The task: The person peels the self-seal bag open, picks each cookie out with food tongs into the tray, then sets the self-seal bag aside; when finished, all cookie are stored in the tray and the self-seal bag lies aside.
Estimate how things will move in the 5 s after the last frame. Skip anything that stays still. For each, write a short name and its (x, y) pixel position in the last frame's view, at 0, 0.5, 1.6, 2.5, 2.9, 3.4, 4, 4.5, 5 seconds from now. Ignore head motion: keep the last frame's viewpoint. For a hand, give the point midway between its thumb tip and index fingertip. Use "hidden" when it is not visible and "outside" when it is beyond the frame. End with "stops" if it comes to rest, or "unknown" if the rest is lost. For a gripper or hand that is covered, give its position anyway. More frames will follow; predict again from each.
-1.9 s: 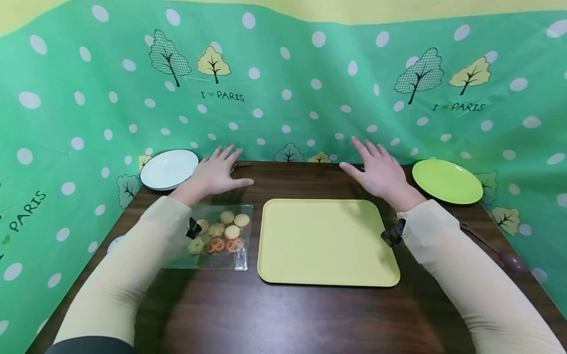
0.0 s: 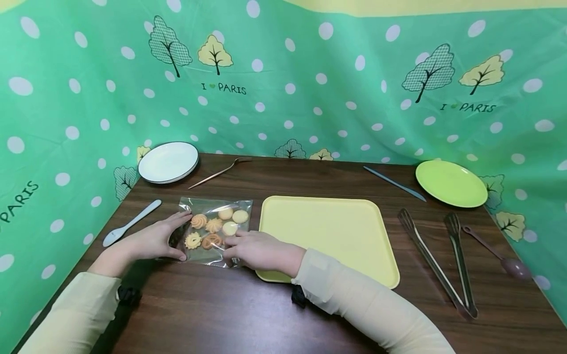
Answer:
right hand: (242, 261) (235, 259) (250, 236) (255, 219) (256, 220) (258, 215) (255, 213) (267, 220) (265, 242)

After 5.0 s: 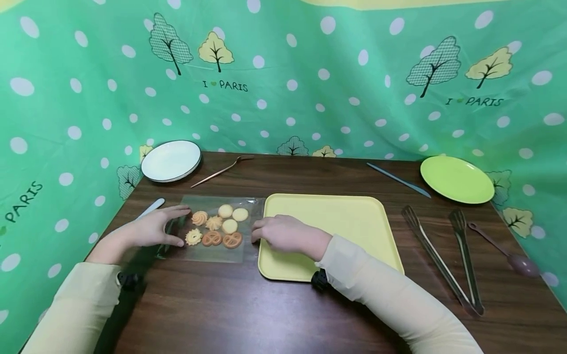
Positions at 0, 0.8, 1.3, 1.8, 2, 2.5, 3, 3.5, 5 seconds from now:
metal food tongs: (448, 261) (448, 261) (448, 261) (448, 261) (448, 261) (452, 256) (444, 232) (328, 229) (277, 217)
right hand: (268, 241) (268, 242) (266, 240) (345, 232) (408, 232) (472, 258) (456, 235) (344, 232) (288, 221)

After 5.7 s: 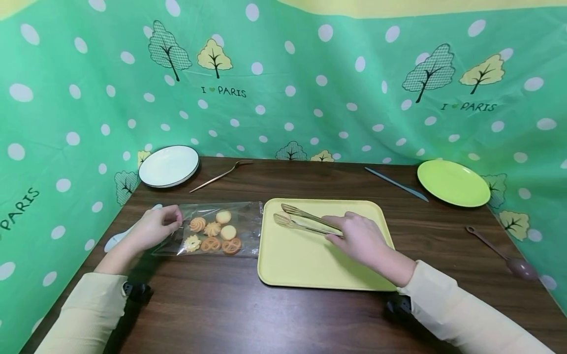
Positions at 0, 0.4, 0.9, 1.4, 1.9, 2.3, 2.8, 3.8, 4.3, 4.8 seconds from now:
metal food tongs: (321, 224) (323, 223) (280, 229) (257, 230) (269, 223) (274, 219) (275, 221) (339, 224) (350, 224) (308, 224)
plain round cookie: (228, 232) (228, 232) (228, 232) (228, 232) (237, 223) (241, 218) (241, 218) (300, 215) (310, 216) (310, 215)
pretzel-shaped cookie: (231, 246) (231, 246) (231, 246) (231, 246) (239, 236) stops
right hand: (332, 229) (337, 228) (301, 232) (275, 233) (283, 227) (287, 222) (289, 224) (356, 230) (365, 233) (322, 230)

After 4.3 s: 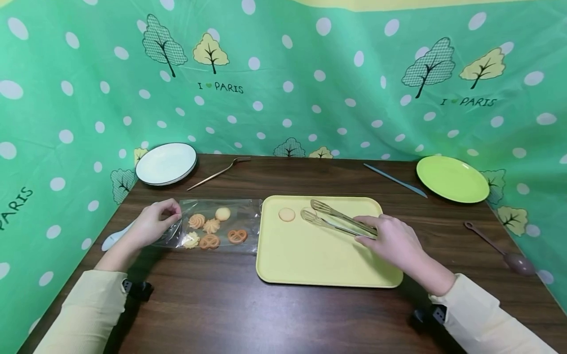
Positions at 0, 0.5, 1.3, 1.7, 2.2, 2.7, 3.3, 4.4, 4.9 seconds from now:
metal food tongs: (349, 223) (307, 224) (259, 219) (254, 218) (260, 219) (299, 220) (361, 228) (317, 227) (274, 221)
plain round cookie: (222, 213) (222, 213) (222, 213) (224, 212) (228, 213) (258, 210) (320, 210) (335, 213) (335, 213)
right hand: (364, 230) (321, 227) (272, 222) (266, 220) (272, 221) (311, 225) (376, 235) (333, 233) (288, 225)

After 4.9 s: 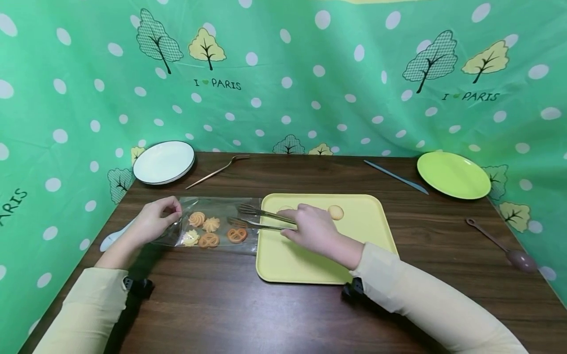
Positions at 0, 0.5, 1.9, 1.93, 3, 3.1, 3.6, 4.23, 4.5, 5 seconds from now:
metal food tongs: (274, 220) (247, 219) (249, 215) (250, 215) (259, 216) (259, 215) (268, 215) (290, 216) (312, 223) (334, 241)
orange flower-shaped cookie: (211, 224) (211, 224) (219, 214) (219, 214) (226, 214) (226, 214) (232, 215) (251, 214) (271, 219) (290, 235)
right hand: (288, 224) (262, 221) (263, 218) (263, 218) (273, 218) (274, 218) (282, 217) (306, 221) (328, 229) (349, 245)

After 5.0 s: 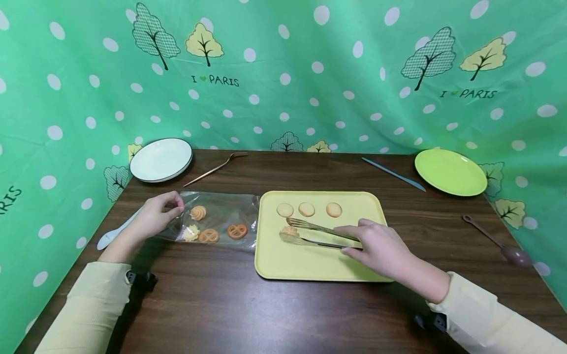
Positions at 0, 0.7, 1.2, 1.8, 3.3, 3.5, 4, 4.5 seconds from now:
metal food tongs: (333, 238) (274, 221) (236, 213) (231, 211) (313, 218) (338, 225) (360, 243) (342, 224)
orange swirl cookie: (198, 212) (198, 212) (198, 212) (198, 212) (271, 211) (291, 216) (313, 230) (312, 233)
right hand: (348, 242) (290, 224) (254, 214) (245, 212) (328, 222) (353, 231) (375, 248) (361, 229)

